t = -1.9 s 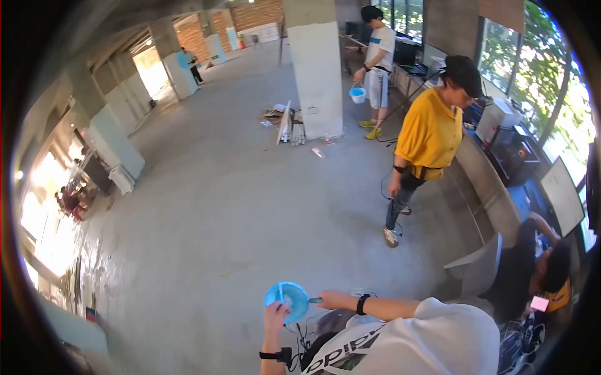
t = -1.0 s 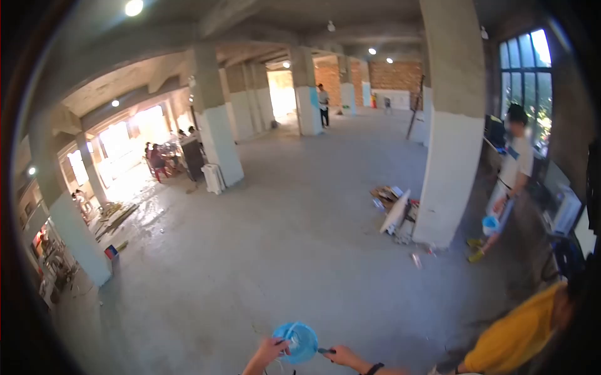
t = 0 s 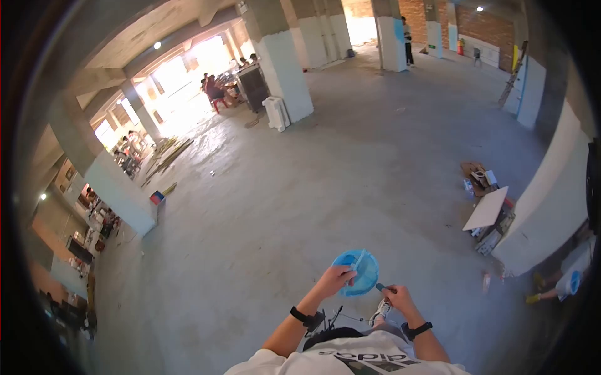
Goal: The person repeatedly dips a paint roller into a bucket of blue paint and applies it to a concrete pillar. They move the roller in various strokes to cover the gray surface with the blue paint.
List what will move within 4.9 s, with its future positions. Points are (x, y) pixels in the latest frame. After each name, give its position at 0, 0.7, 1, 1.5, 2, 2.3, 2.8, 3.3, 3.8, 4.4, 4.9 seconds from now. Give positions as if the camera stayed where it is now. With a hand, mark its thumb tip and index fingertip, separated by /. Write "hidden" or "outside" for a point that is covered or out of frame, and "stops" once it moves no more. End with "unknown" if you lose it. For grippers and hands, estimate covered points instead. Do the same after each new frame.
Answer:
small plastic bucket of blue paint: (357, 272) (364, 184) (376, 150) (388, 120) (379, 106) (380, 91) (386, 77) (384, 70) (388, 64) (403, 57) (412, 56)
blue paint roller: (377, 286) (378, 202) (390, 159) (399, 126) (391, 106) (392, 91) (396, 78) (394, 71) (395, 65) (409, 58) (418, 59)
left hand: (354, 271)/(351, 279) (360, 181)/(362, 186) (369, 147)/(370, 152) (381, 114)/(382, 118) (380, 102)/(382, 106) (381, 90)/(382, 93) (385, 75)/(386, 78) (383, 69)/(384, 71) (387, 63)/(388, 65) (400, 56)/(401, 57) (410, 55)/(411, 56)
right hand: (383, 290)/(382, 291) (385, 202)/(382, 206) (418, 184)/(415, 185) (424, 154)/(422, 156) (412, 137)/(410, 142) (404, 121)/(405, 126) (403, 99)/(404, 103) (394, 84)/(396, 87) (400, 79)/(399, 83) (410, 71)/(408, 74) (417, 66)/(416, 68)

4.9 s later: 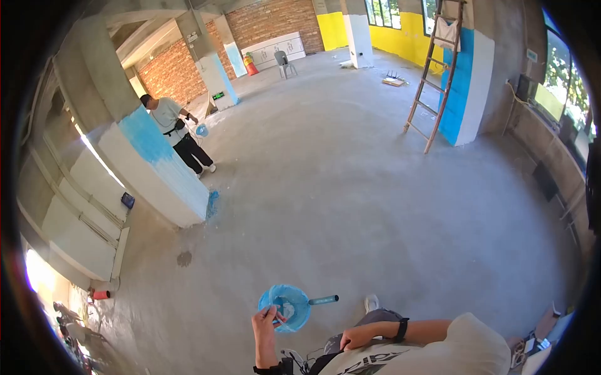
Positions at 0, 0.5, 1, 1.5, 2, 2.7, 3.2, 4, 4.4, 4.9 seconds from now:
small plastic bucket of blue paint: (285, 307) (275, 223) (255, 175) (249, 136) (235, 118) (228, 108) (220, 110) (233, 85) (231, 82) (234, 75)
blue paint roller: (313, 302) (298, 220) (270, 168) (262, 133) (250, 123) (239, 107) (231, 109) (241, 87) (239, 84) (241, 78)
left hand: (272, 306)/(278, 308) (265, 223)/(270, 227) (251, 174)/(256, 176) (245, 135)/(249, 137) (236, 116)/(239, 118) (227, 107)/(229, 107) (221, 109)/(223, 109) (235, 84)/(236, 85) (232, 82)/(233, 82) (234, 75)/(235, 75)
right hand: (345, 351)/(340, 350) (325, 261)/(330, 264) (278, 164)/(279, 167) (268, 131)/(267, 131) (252, 122)/(253, 124) (240, 106)/(241, 107) (232, 107)/(233, 108) (241, 86)/(242, 87) (240, 83)/(240, 83) (241, 78)/(242, 78)

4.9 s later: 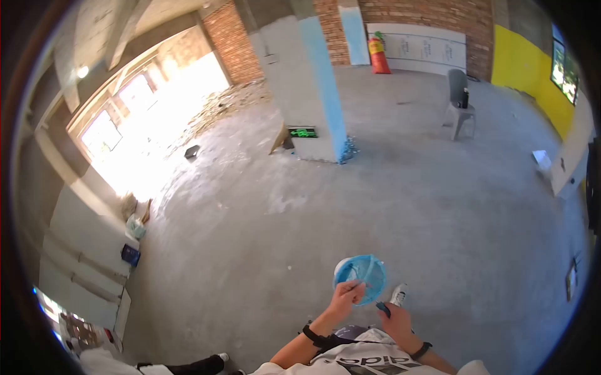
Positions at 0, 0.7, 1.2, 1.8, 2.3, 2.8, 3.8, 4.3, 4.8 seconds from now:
small plastic bucket of blue paint: (362, 279) (369, 156) (367, 104) (355, 78) (350, 62) (342, 59) (343, 55) (368, 60) (374, 63)
blue paint roller: (380, 306) (404, 167) (411, 101) (388, 60) (384, 60) (356, 54) (305, 34) (309, 18) (310, 41)
left hand: (361, 283)/(367, 287) (366, 152)/(369, 157) (360, 101)/(363, 104) (348, 72)/(350, 75) (346, 62)/(348, 63) (341, 59)/(343, 60) (344, 54)/(343, 55) (371, 59)/(369, 60) (375, 63)/(374, 64)
right hand: (381, 311)/(385, 306) (408, 170)/(410, 169) (417, 113)/(419, 115) (395, 67)/(394, 71) (386, 63)/(385, 66) (364, 55)/(365, 57) (312, 37)/(311, 39) (317, 27)/(316, 28) (321, 45)/(322, 48)

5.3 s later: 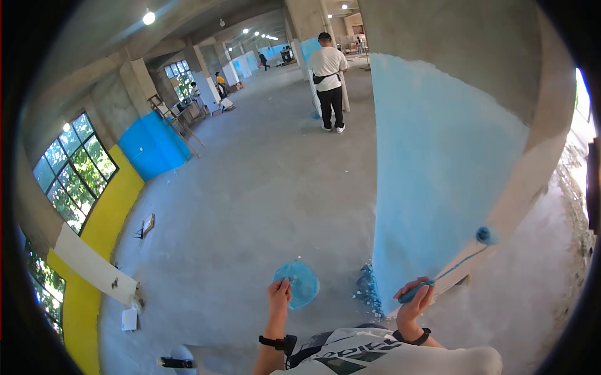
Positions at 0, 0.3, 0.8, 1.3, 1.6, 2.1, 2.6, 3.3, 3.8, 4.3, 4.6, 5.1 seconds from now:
small plastic bucket of blue paint: (296, 285) (297, 257) (321, 228) (320, 228) (323, 223) (338, 225) (334, 230) (325, 222) (314, 209) (295, 221) (303, 219) (325, 227)
blue paint roller: (455, 265) (458, 284) (458, 269) (493, 248) (498, 235) (489, 222) (441, 260) (499, 242) (427, 110) (380, 88) (418, 116) (474, 199)
left hand: (286, 280)/(293, 283) (294, 244)/(299, 248) (324, 217)/(327, 222) (325, 217)/(327, 222) (323, 214)/(325, 219) (340, 212)/(341, 218) (339, 219)/(340, 224) (328, 208)/(329, 212) (314, 199)/(316, 202) (291, 213)/(288, 217) (302, 210)/(299, 213) (325, 214)/(327, 218)
right hand: (428, 286)/(419, 281) (423, 288)/(421, 282) (421, 279)/(416, 278) (447, 270)/(440, 266) (443, 258)/(437, 262) (434, 248)/(426, 252) (404, 266)/(398, 269) (448, 301)/(445, 311) (422, 155)/(443, 161) (393, 112)/(405, 115) (428, 157)/(446, 161) (452, 273)/(470, 283)

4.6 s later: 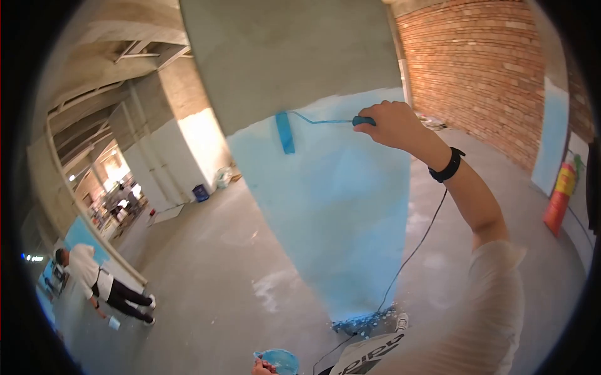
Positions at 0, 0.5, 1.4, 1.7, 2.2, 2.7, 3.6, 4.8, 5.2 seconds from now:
small plastic bucket of blue paint: (277, 363) (297, 337) (283, 371) (286, 364) (245, 355) (270, 355) (264, 353) (280, 370) (278, 370)
blue paint roller: (316, 122) (393, 118) (313, 205) (312, 200) (303, 303) (304, 346) (300, 342) (304, 358) (302, 356)
left hand: (262, 362)/(267, 365) (280, 333)/(286, 332) (270, 371)/(276, 369) (270, 364)/(276, 363) (252, 365)/(257, 360) (310, 367)/(303, 362) (306, 363)/(297, 358) (322, 369)/(314, 363) outside/(313, 373)
right hand: (360, 126)/(366, 121) (433, 131)/(436, 127) (318, 237)/(322, 245) (312, 236)/(316, 246) (339, 316)/(343, 311) (334, 350)/(327, 342) (315, 357)/(308, 350) (329, 360)/(331, 362) (330, 356)/(317, 349)

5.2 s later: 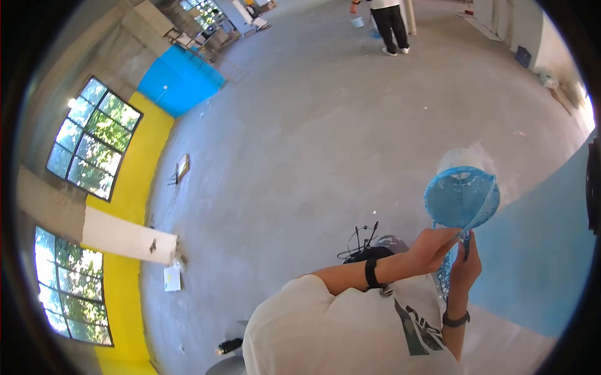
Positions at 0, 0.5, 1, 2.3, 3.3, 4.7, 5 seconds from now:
small plastic bucket of blue paint: (462, 192) (458, 229) (477, 204) (453, 133) (451, 111) (465, 136) (465, 134)
blue paint roller: (464, 214) (449, 235) (470, 224) (461, 168) (463, 151) (583, 178) (589, 170)
left hand: (453, 243)/(461, 232) (459, 266)/(468, 257) (470, 230)/(474, 227) (461, 170)/(463, 165) (449, 113)/(455, 116) (463, 126)/(467, 132) (461, 124)/(466, 130)
right hand: (463, 244)/(472, 230) (445, 278)/(442, 277) (464, 257)/(469, 255) (467, 190)/(468, 182) (473, 169)/(475, 167) (561, 189)/(556, 186) (566, 177)/(562, 173)

